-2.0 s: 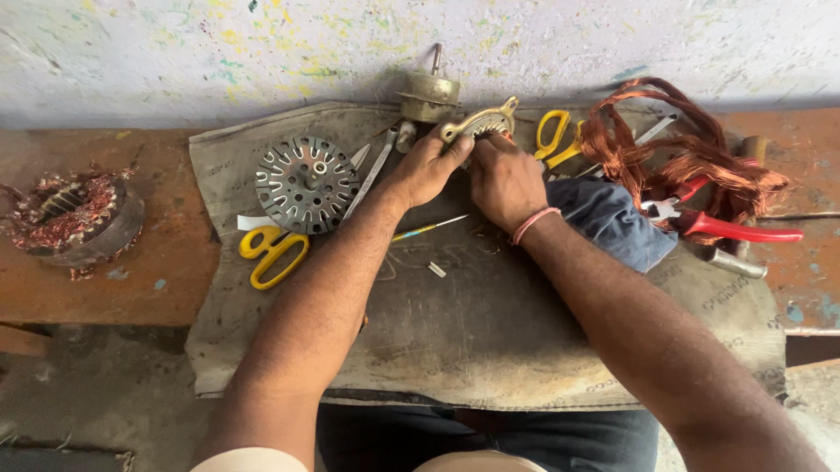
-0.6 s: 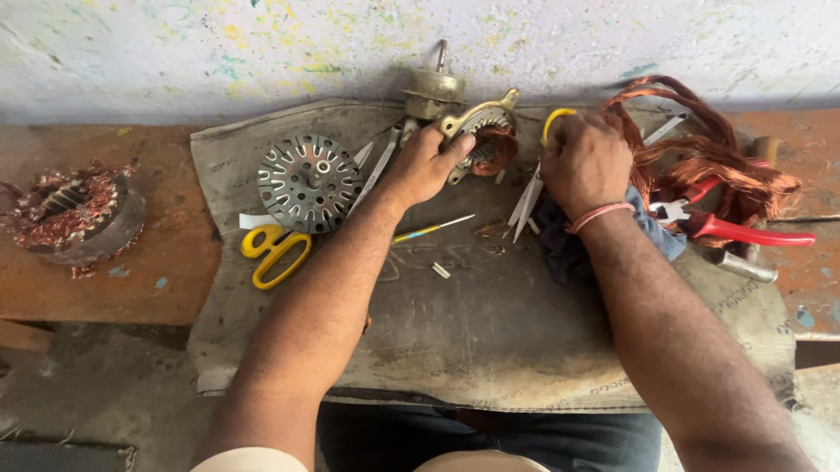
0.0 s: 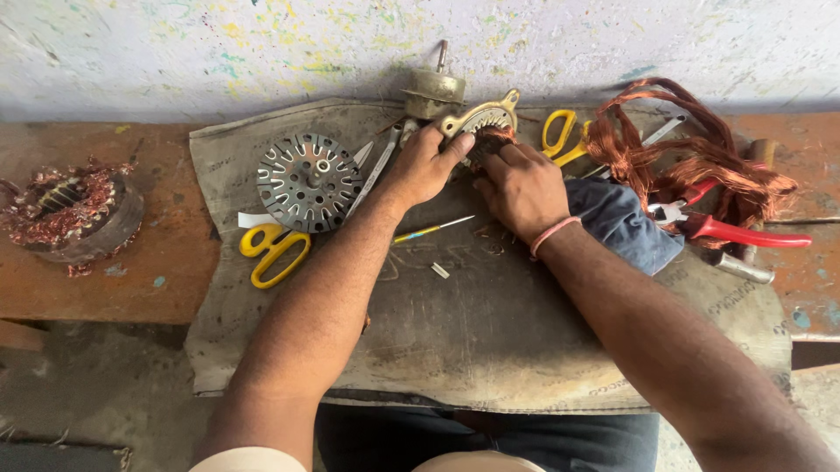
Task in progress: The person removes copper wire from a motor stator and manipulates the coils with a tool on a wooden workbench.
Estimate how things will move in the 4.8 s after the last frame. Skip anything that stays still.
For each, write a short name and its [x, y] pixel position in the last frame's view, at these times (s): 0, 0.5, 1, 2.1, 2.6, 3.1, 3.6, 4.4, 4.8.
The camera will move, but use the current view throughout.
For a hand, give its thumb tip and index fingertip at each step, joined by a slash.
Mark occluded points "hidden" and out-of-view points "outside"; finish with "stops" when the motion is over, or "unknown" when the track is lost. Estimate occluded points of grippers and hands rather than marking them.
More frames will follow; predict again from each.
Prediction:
right hand: [478, 186]/[487, 166] [486, 179]/[494, 178] [471, 177]/[488, 172] [494, 152]/[503, 152] [484, 171]/[488, 165] [480, 172]/[484, 161] [489, 154]/[496, 151] [482, 173]/[487, 166] [497, 156]/[505, 148]

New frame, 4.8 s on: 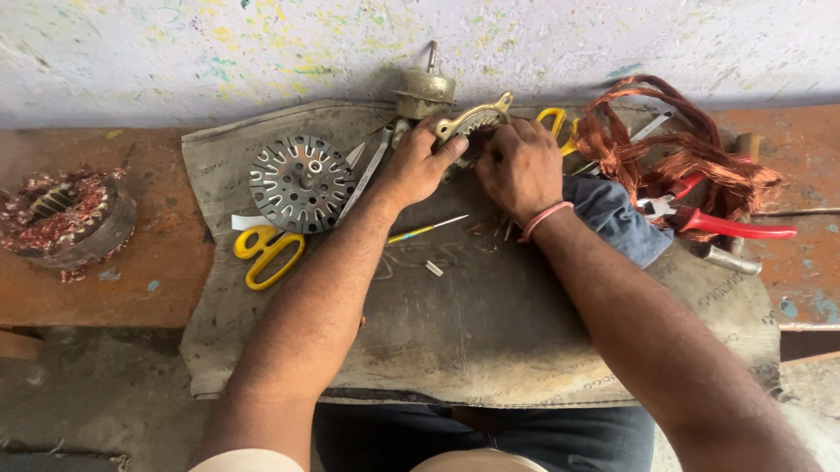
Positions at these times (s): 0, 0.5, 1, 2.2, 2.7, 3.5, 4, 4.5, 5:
brass-coloured motor stator with mounting lugs: [474, 130] [474, 131] [473, 133] [477, 131] [470, 133] [476, 133] [487, 145] [478, 137] [487, 127]
copper wire coil: [479, 139] [478, 139] [488, 142] [491, 141] hidden hidden hidden [473, 166] [487, 160]
left hand: [466, 141]/[458, 119] [466, 143]/[463, 126] [460, 138]/[455, 121] [474, 146]/[463, 125] [476, 139]/[458, 97] [477, 143]/[465, 98] [493, 169]/[479, 102] [477, 138]/[465, 103] [473, 137]/[472, 123]
right hand: [487, 155]/[495, 147] [487, 146]/[495, 144] [482, 175]/[514, 121] [485, 149]/[488, 130] [487, 168]/[479, 130] [494, 162]/[481, 142] [496, 152]/[488, 143] [488, 163]/[496, 130] [511, 135]/[507, 120]

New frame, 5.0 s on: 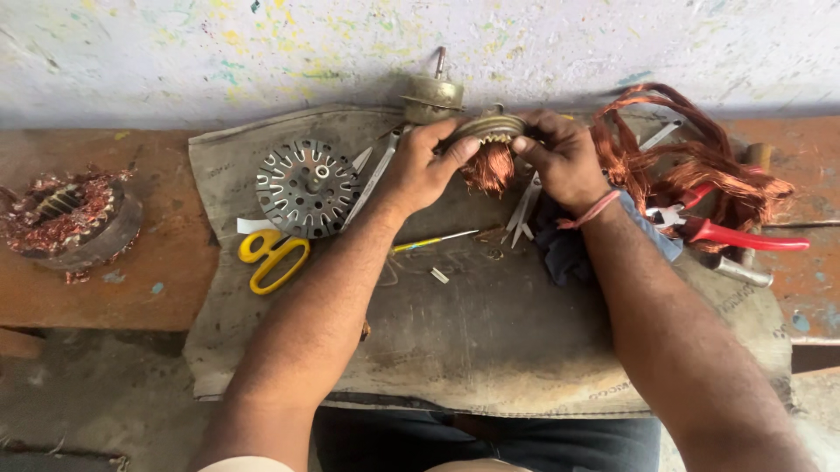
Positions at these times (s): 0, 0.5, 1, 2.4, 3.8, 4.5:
brass-coloured motor stator with mounting lugs: [490, 134] [473, 127] [467, 133] [454, 144] [444, 145] [452, 145]
copper wire coil: [490, 167] [479, 158] [495, 162] [485, 178] [506, 127] [517, 149]
left hand: [475, 144]/[475, 129] [460, 129]/[451, 122] [450, 128]/[455, 123] [454, 123]/[457, 134] [440, 118]/[448, 127] [452, 127]/[452, 145]
right hand: [514, 142]/[510, 126] [471, 163]/[488, 136] [495, 153]/[511, 127] [500, 154]/[511, 155] [454, 200]/[479, 167] [467, 208]/[477, 198]

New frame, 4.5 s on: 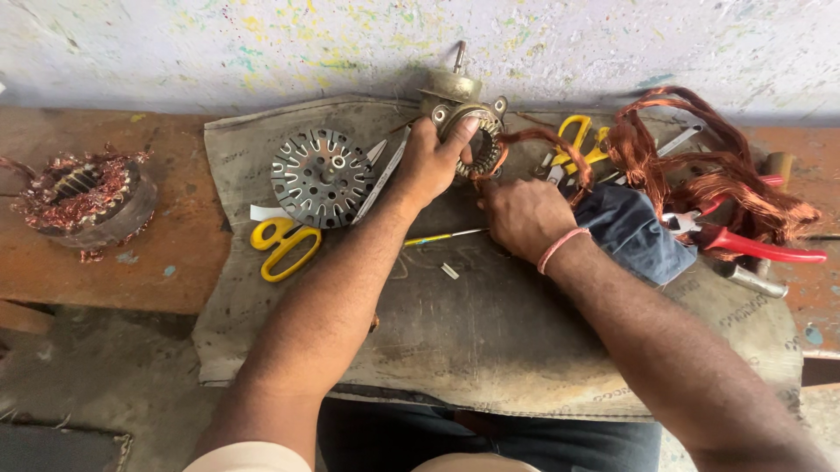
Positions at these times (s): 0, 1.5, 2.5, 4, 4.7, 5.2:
brass-coloured motor stator with mounting lugs: [472, 140] [473, 141] [496, 133] stops
copper wire coil: [538, 147] [519, 170] [518, 181] [569, 158] stops
left hand: [474, 122]/[471, 140] [476, 120]/[471, 140] [481, 129]/[491, 110] [486, 144]/[486, 140] [485, 145]/[486, 140] [489, 149]/[494, 138]
right hand: [484, 204]/[493, 195] [546, 132]/[544, 125] [519, 147]/[552, 78] [495, 193]/[506, 174] stops

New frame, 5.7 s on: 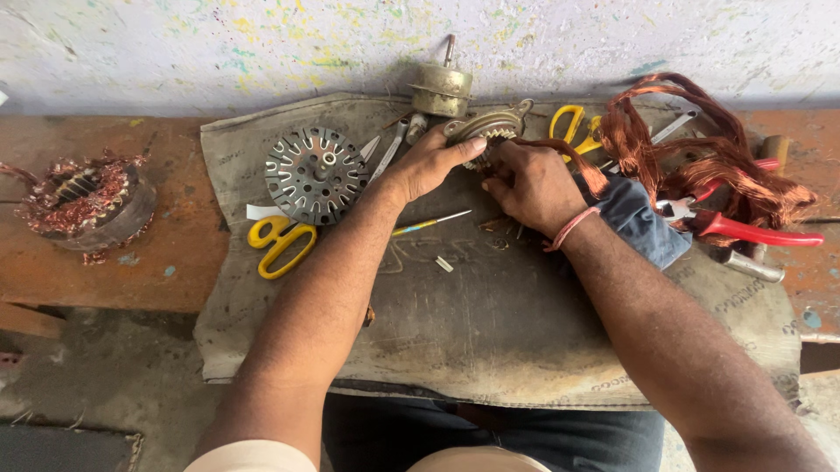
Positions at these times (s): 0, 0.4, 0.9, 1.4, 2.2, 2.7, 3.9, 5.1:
brass-coloured motor stator with mounting lugs: [488, 132] [488, 134] [484, 133] [485, 131] [485, 130] [487, 130] [485, 129] [460, 122]
copper wire coil: [562, 151] [562, 151] [560, 149] [562, 147] [561, 148] [564, 147] [562, 146] [507, 164]
left hand: [485, 142]/[490, 133] [482, 143]/[489, 133] [478, 139]/[486, 117] [478, 136]/[482, 125] [476, 135]/[483, 126] [476, 137]/[485, 130] [475, 135]/[478, 135] [451, 123]/[465, 119]
right hand: [491, 187]/[502, 170] [488, 177]/[494, 165] [484, 170]/[487, 165] [488, 171]/[484, 159] [480, 173]/[483, 157] [482, 163]/[487, 158] [472, 175]/[482, 161] [540, 147]/[532, 113]

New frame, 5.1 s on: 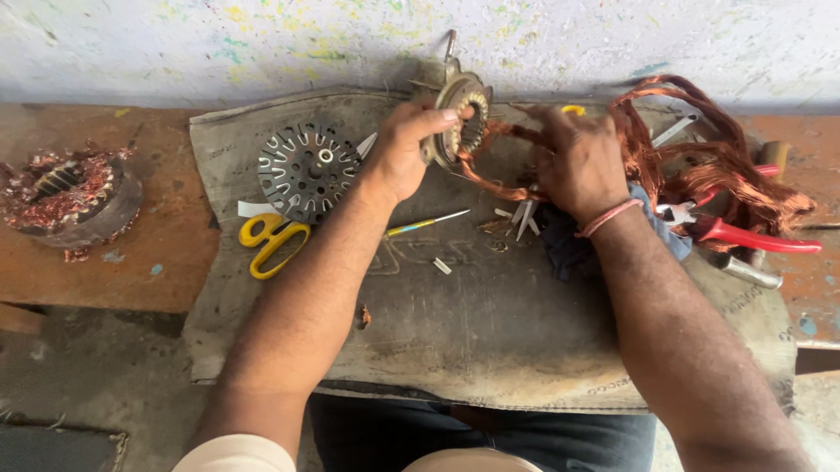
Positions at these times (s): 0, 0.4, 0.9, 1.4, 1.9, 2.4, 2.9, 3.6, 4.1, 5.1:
brass-coloured motor stator with mounting lugs: [459, 119] [473, 126] [498, 120] [494, 127] [492, 126] [491, 126] stops
copper wire coil: [505, 164] [507, 196] [513, 198] [505, 207] [503, 206] [502, 206] [500, 206] [501, 208] [497, 206] [496, 204]
left hand: [450, 121]/[464, 116] [479, 126]/[482, 126] [499, 125]/[491, 125] [489, 124]/[494, 113] [485, 118]/[493, 117] [485, 119]/[494, 110] [482, 114]/[490, 108] [488, 123]/[499, 108] [485, 124]/[495, 109] [481, 121]/[492, 114]
right hand: [540, 147]/[533, 112] [528, 186]/[524, 185] [534, 141]/[543, 112] [523, 151]/[533, 108] [521, 156]/[530, 108] [518, 155]/[527, 106] [517, 157]/[526, 108] [516, 157]/[528, 113] [509, 154]/[510, 148] [494, 154]/[489, 138]

